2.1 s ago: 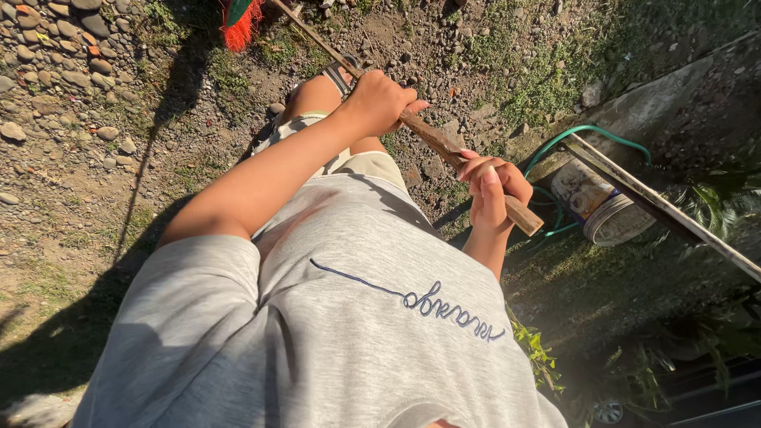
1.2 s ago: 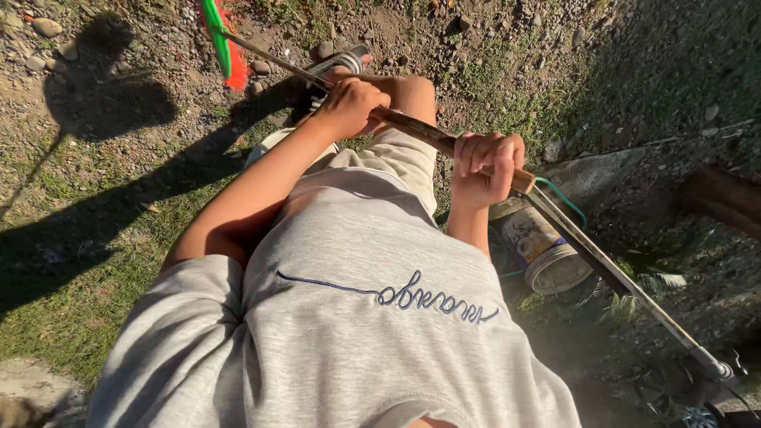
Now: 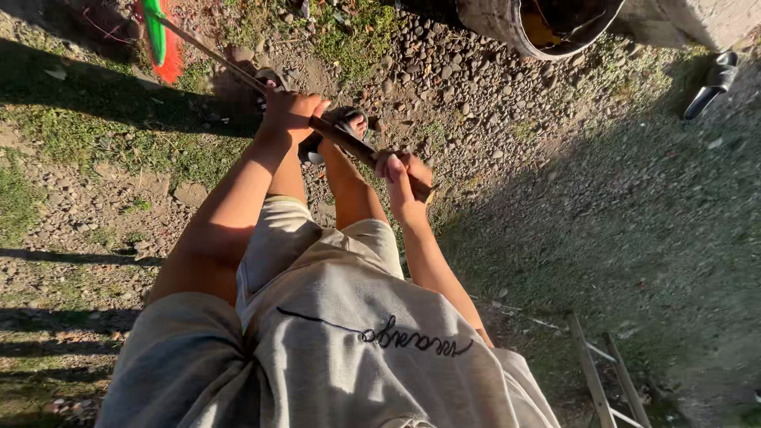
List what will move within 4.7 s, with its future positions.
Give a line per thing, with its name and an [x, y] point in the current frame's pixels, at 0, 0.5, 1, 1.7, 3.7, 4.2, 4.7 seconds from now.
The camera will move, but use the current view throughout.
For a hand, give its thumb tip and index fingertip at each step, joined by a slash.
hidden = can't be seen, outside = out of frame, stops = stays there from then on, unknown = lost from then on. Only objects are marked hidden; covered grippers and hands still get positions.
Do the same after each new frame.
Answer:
broom with green head, red bristles and wooden handle: [256, 86] [300, 58] [302, 59] [289, 42] [338, 47] stops
large dirty grey bucket: [541, 18] [541, 18] [541, 18] [541, 18] [517, 51] [502, 73] [515, 66]
left hand: [328, 104]/[317, 109] [366, 86]/[362, 76] [362, 78]/[374, 67] [343, 65]/[347, 54] outside [421, 7]/[429, 7] [428, 7]/outside
right hand: [395, 159]/[394, 178] [477, 99]/[474, 111] outside outside [564, 102]/[564, 100] [428, 43]/[430, 35] [357, 13]/[356, 11]

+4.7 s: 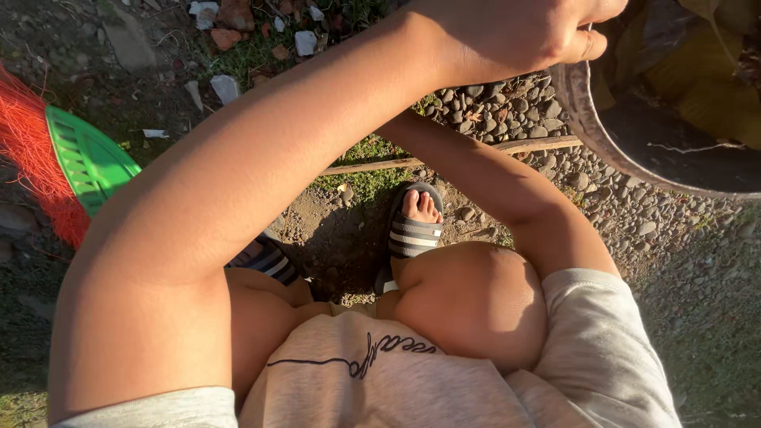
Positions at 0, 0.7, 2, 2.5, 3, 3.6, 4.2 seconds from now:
large dirty grey bucket: [672, 89] [646, 100] [682, 139] hidden hidden [657, 117] [667, 121]
left hand: [599, 52]/[597, 23] [574, 56]/[585, 32] [551, 74]/[553, 54] unknown
right hand: [361, 105]/[359, 100] [354, 101]/[347, 91] [651, 225]/[659, 199] [357, 117]/[354, 105] [278, 117]/[266, 98] [309, 110]/[302, 94] [344, 144]/[330, 127]

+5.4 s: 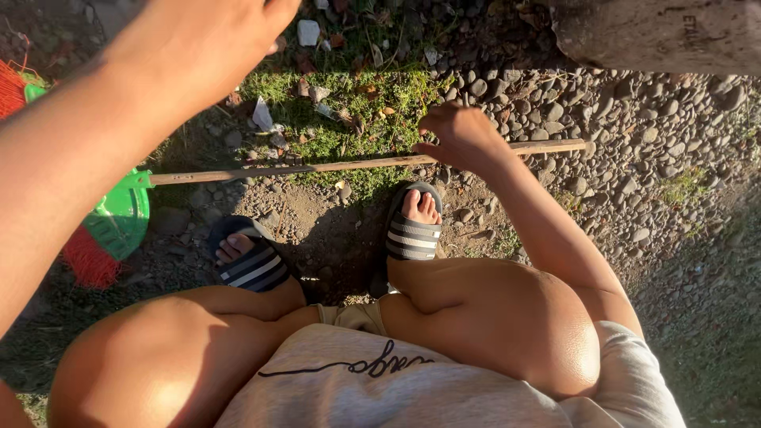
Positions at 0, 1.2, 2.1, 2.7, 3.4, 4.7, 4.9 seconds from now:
broom with green head, red bristles and wooden handle: [315, 166] [489, 144] hidden hidden hidden hidden hidden
left hand: [258, 66]/[262, 27] [413, 174]/[371, 125] unknown
right hand: [416, 140]/[427, 127] outside unknown

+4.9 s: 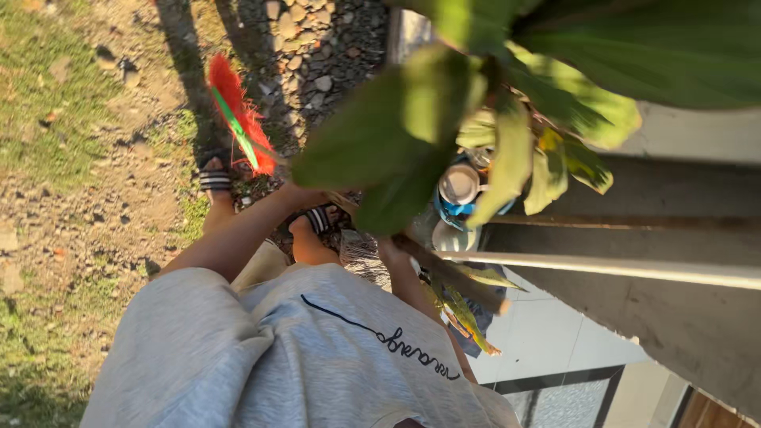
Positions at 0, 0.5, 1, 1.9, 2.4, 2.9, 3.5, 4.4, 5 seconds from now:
broom with green head, red bristles and wooden handle: [337, 197] [188, 102] [77, 128] outside outside outside outside outside outside
left hand: [337, 197]/[335, 185] [238, 116]/[224, 119] [132, 146]/[128, 133] [28, 78]/[20, 74] [83, 31]/[78, 41] [136, 48]/[134, 49] [142, 24]/[134, 22] [219, 47]/[195, 48] outside
right hand: [374, 227]/[380, 217] [159, 104]/[175, 120] [79, 76]/[80, 95] outside outside outside/[4, 46] outside/[16, 56] [75, 8]/[89, 29] outside

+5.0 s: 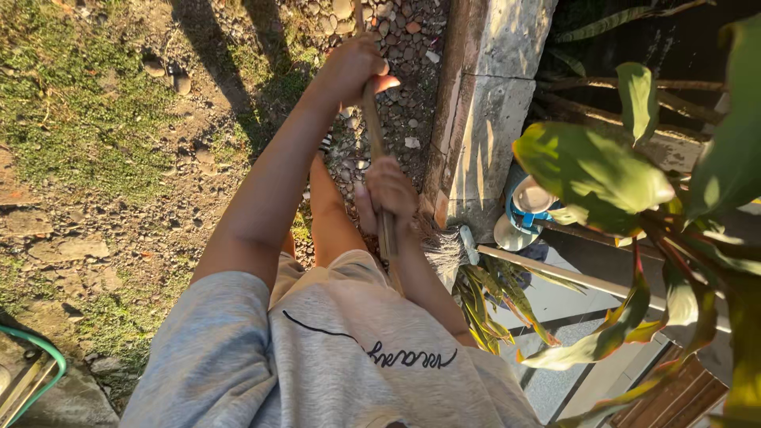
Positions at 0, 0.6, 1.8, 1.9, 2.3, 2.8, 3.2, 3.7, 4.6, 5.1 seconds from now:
broom with green head, red bristles and wooden handle: [363, 53] [304, 0] hidden outside hidden hidden hidden hidden hidden hidden
left hand: [392, 83]/[369, 85] [360, 41]/[341, 53] outside outside outside unknown
right hand: [362, 180]/[374, 204] [411, 118]/[418, 131] unknown

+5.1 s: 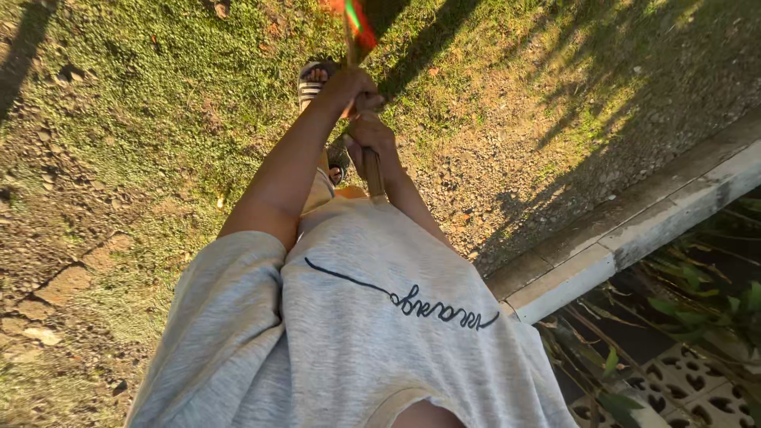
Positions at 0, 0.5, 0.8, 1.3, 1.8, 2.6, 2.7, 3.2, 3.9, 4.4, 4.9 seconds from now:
broom with green head, red bristles and wooden handle: [354, 77] outside outside outside outside outside outside outside outside hidden hidden
left hand: [374, 101]/[362, 104] [404, 23]/[381, 31] outside outside outside outside outside outside outside unknown
right hand: [345, 138]/[355, 146] [423, 26]/[426, 32] outside outside outside outside outside outside outside unknown

